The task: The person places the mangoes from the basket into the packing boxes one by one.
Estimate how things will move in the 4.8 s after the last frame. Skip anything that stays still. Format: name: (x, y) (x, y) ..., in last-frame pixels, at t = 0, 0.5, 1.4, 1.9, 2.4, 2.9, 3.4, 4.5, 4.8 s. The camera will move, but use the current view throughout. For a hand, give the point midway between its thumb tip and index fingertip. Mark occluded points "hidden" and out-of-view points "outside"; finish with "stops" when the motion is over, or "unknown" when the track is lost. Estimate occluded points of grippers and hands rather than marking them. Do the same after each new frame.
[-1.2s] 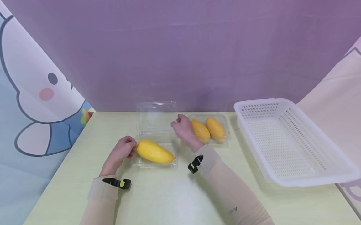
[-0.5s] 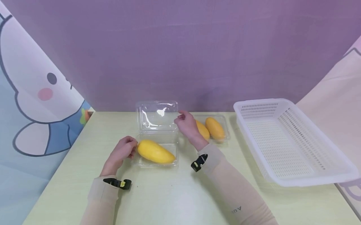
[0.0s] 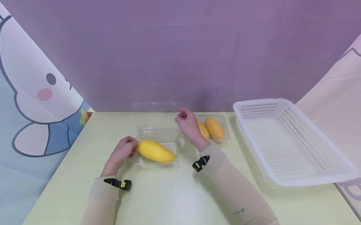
right hand: (175, 114) (177, 112) (176, 115) (178, 125) (179, 135) (180, 144) (180, 148) (178, 154) (177, 154)

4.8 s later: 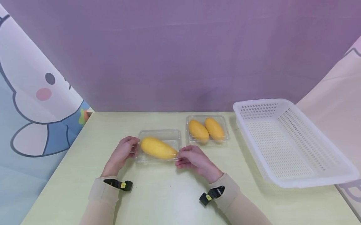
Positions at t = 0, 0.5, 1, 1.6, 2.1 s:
clear plastic clamshell box: (159, 146) (160, 142) (159, 138) stops
large yellow mango: (158, 149) (158, 144) (158, 141) (158, 139) (158, 138)
right hand: (177, 154) (176, 153) (175, 149) stops

